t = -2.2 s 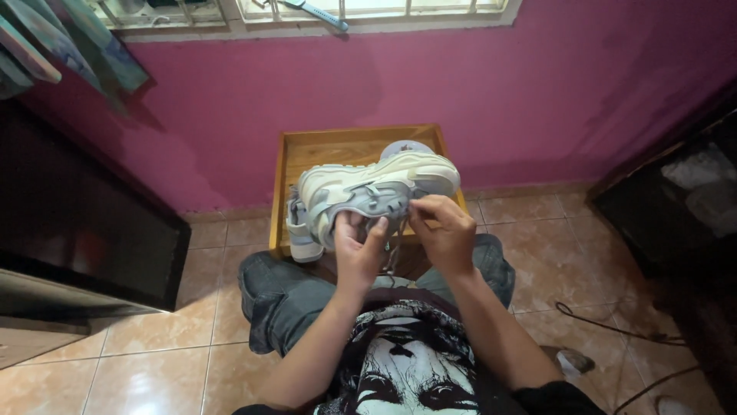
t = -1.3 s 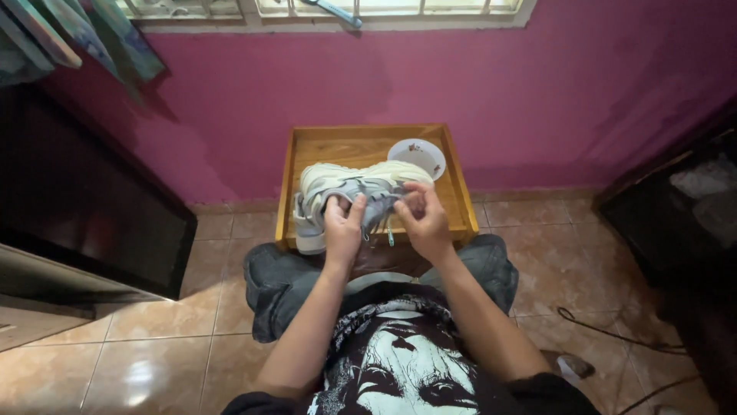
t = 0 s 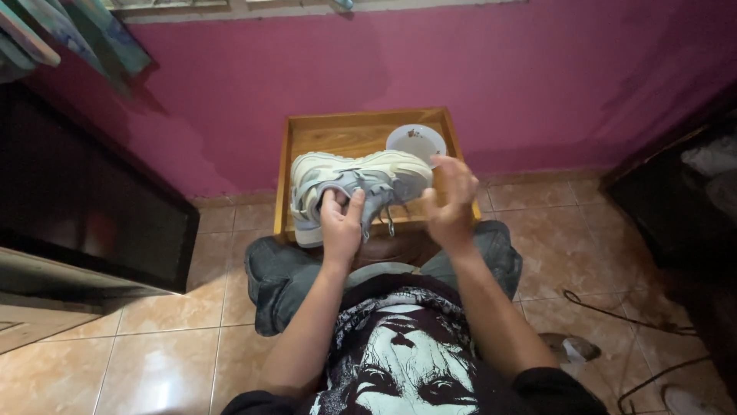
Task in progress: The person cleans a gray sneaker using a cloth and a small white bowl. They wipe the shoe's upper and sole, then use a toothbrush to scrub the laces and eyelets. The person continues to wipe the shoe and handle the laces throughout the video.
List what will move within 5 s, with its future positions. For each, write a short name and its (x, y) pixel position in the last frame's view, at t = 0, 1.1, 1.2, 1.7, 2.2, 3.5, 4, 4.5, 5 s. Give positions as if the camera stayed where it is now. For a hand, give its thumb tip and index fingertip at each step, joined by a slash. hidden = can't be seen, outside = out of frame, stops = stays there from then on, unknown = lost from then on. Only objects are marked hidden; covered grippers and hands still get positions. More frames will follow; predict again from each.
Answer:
gray and white sneaker: (359, 184) (352, 187) (350, 186) (340, 171) (323, 165) (328, 156) (347, 154) (357, 154) (356, 155)
gray shoelace: (386, 198) (396, 178) (379, 165) (352, 170) (364, 180) (356, 181) (366, 185) (366, 171) (363, 168)
left hand: (360, 191)/(352, 182) (366, 197)/(354, 192) (353, 192)/(345, 187) (322, 182)/(317, 177) (301, 178)/(297, 170) (291, 180)/(285, 174) (316, 200)/(299, 169) (348, 197)/(335, 172) (331, 187)/(315, 167)
right hand: (428, 193)/(434, 164) (418, 136)/(406, 137) (409, 133)/(388, 133) (376, 160)/(372, 159) (409, 159)/(411, 134) (355, 181)/(356, 169) (399, 159)/(422, 132) (399, 146)/(400, 144) (364, 170)/(378, 149)

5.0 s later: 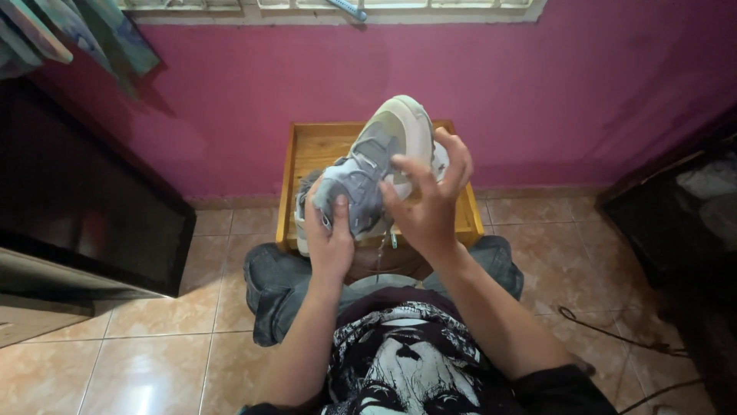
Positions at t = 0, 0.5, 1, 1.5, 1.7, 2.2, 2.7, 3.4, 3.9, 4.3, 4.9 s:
gray and white sneaker: (368, 165) (359, 175) (356, 189) (355, 182) (357, 177) (365, 158) (376, 156) (379, 150) (363, 143) (367, 141) (396, 135)
gray shoelace: (375, 179) (366, 182) (367, 193) (360, 185) (366, 192) (372, 176) (376, 180) (379, 178) (378, 202) (372, 160) (403, 163)
left hand: (343, 196)/(326, 176) (349, 195)/(280, 169) (346, 196)/(296, 162) (343, 191)/(321, 174) (343, 190)/(321, 180) (351, 162)/(328, 149) (360, 154)/(339, 140) (369, 155)/(349, 139) (341, 136)/(318, 122) (340, 130)/(316, 115) (381, 142)/(359, 133)
right hand: (377, 181)/(393, 161) (363, 191)/(364, 185) (370, 206)/(375, 201) (352, 204)/(364, 198) (360, 202)/(376, 204) (371, 174)/(383, 189) (381, 182)/(386, 208) (377, 165)/(378, 162) (390, 271)/(392, 272) (387, 186)/(385, 181) (422, 152)/(408, 148)

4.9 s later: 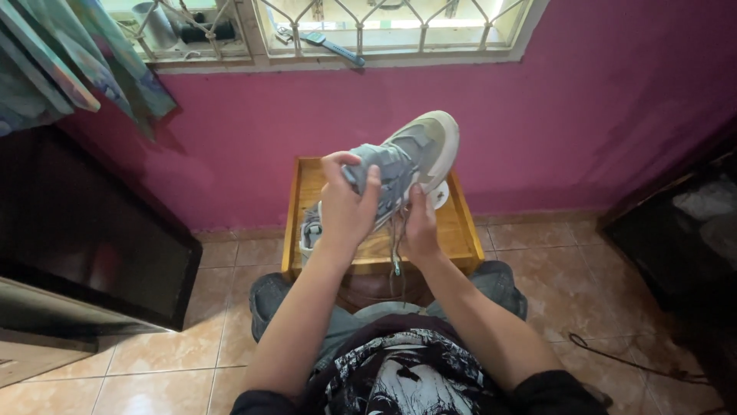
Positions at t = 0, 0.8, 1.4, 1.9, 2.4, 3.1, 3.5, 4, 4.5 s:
gray and white sneaker: (394, 165) (401, 185) (391, 178) (364, 186) (359, 193) (351, 188) (339, 188) (352, 190) (340, 188)
gray shoelace: (401, 190) (410, 190) (402, 185) (374, 195) (385, 181) (371, 173) (362, 184) (376, 178) (362, 177)
left hand: (380, 171)/(360, 164) (378, 223)/(373, 205) (384, 225)/(362, 205) (348, 220)/(344, 215) (344, 223)/(341, 216) (339, 221)/(334, 214) (331, 221)/(328, 214) (335, 222)/(333, 217) (329, 219)/(324, 214)
right hand: (419, 180)/(406, 176) (428, 187)/(410, 188) (414, 200)/(407, 199) (417, 185)/(452, 158) (396, 159)/(393, 156) (416, 138)/(410, 116) (369, 181)/(370, 182) (395, 169)/(387, 139) (403, 160)/(407, 162)

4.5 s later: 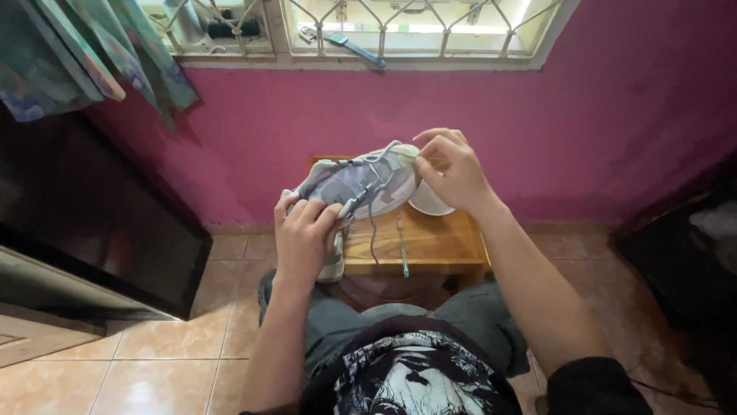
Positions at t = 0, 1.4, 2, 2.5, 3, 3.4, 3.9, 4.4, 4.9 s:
gray shoelace: (377, 175) (398, 169) (401, 156) (395, 167) (393, 187) (401, 155) (392, 188) (376, 181) (366, 189)
left hand: (342, 215)/(337, 210) (352, 234)/(360, 218) (347, 229)/(357, 218) (351, 228)/(355, 219) (353, 228)/(360, 221) (344, 218)/(352, 219) (351, 226)/(357, 220) (352, 220)/(346, 214) (344, 216)/(341, 210)
right hand: (419, 160)/(422, 162) (438, 149)/(437, 143) (434, 133)/(436, 129) (416, 140)/(417, 142) (394, 167)/(391, 162) (452, 116)/(452, 121) (407, 147)/(410, 146) (400, 163)/(405, 162) (377, 209)/(379, 207)

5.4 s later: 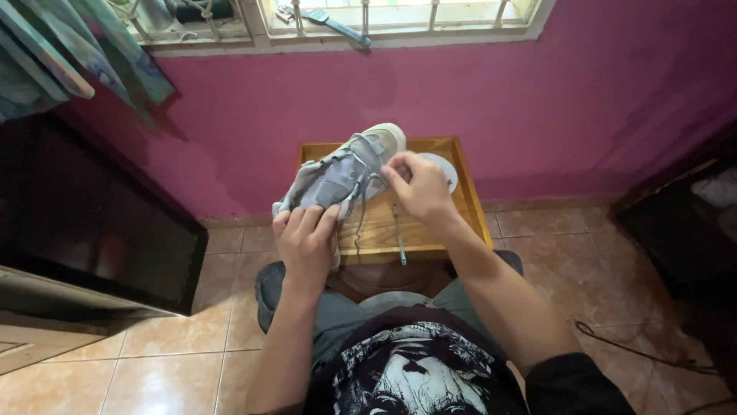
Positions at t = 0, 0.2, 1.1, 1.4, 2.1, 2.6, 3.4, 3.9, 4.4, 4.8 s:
gray and white sneaker: (342, 175) (342, 177) (358, 182) (358, 182) (354, 177) (330, 179) (350, 164) (356, 160) (352, 160) (371, 177)
gray shoelace: (366, 175) (365, 187) (388, 183) (386, 191) (379, 176) (400, 141) (471, 135) (452, 198) (449, 207) (442, 223)
left hand: (337, 213)/(336, 208) (336, 214)/(333, 207) (339, 216)/(338, 210) (341, 215)/(340, 210) (340, 210)/(335, 207) (323, 207)/(317, 203) (321, 203)/(309, 202) (330, 204)/(316, 202) (335, 204)/(324, 204) (368, 216)/(353, 207)
right hand: (383, 173)/(387, 174) (384, 200)/(385, 193) (388, 173)/(393, 168) (391, 200)/(402, 200) (387, 181)/(382, 157) (464, 122)/(464, 119) (477, 122)/(480, 116) (451, 193)/(449, 189) (428, 201)/(433, 185) (339, 280)/(389, 223)

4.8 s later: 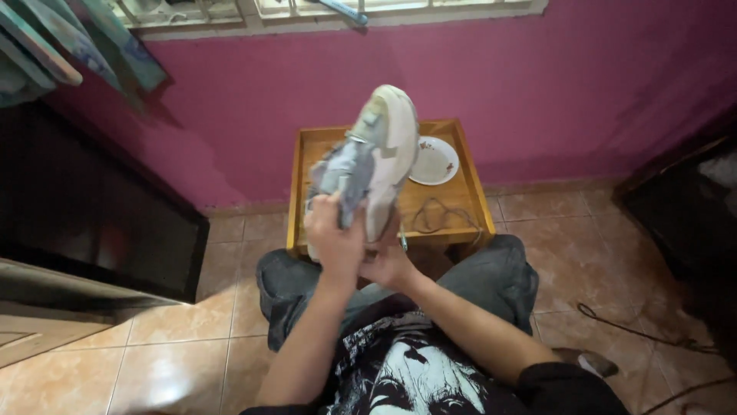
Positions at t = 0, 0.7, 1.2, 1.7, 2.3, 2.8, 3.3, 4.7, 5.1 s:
gray and white sneaker: (366, 165) (371, 197) (367, 202) (366, 223) stops
gray and white sneaker: (330, 241) (330, 241) (321, 207) (309, 147) (361, 131) (368, 134) (366, 139) (367, 144) (358, 138)
left hand: (366, 204)/(351, 195) (365, 226)/(359, 203) (336, 244)/(321, 223) (316, 208)/(308, 203) (345, 208)/(347, 204) (347, 209)/(344, 206) (348, 211)/(341, 204) (353, 214)/(344, 208) (346, 211)/(339, 206)
right hand: (339, 269)/(388, 210) (363, 226)/(384, 203) (368, 236)/(390, 210) (378, 211)/(380, 190) (395, 148)/(398, 132) (396, 142)/(400, 127) (413, 129)/(416, 125) (452, 128)/(462, 93) (407, 139)/(401, 120)

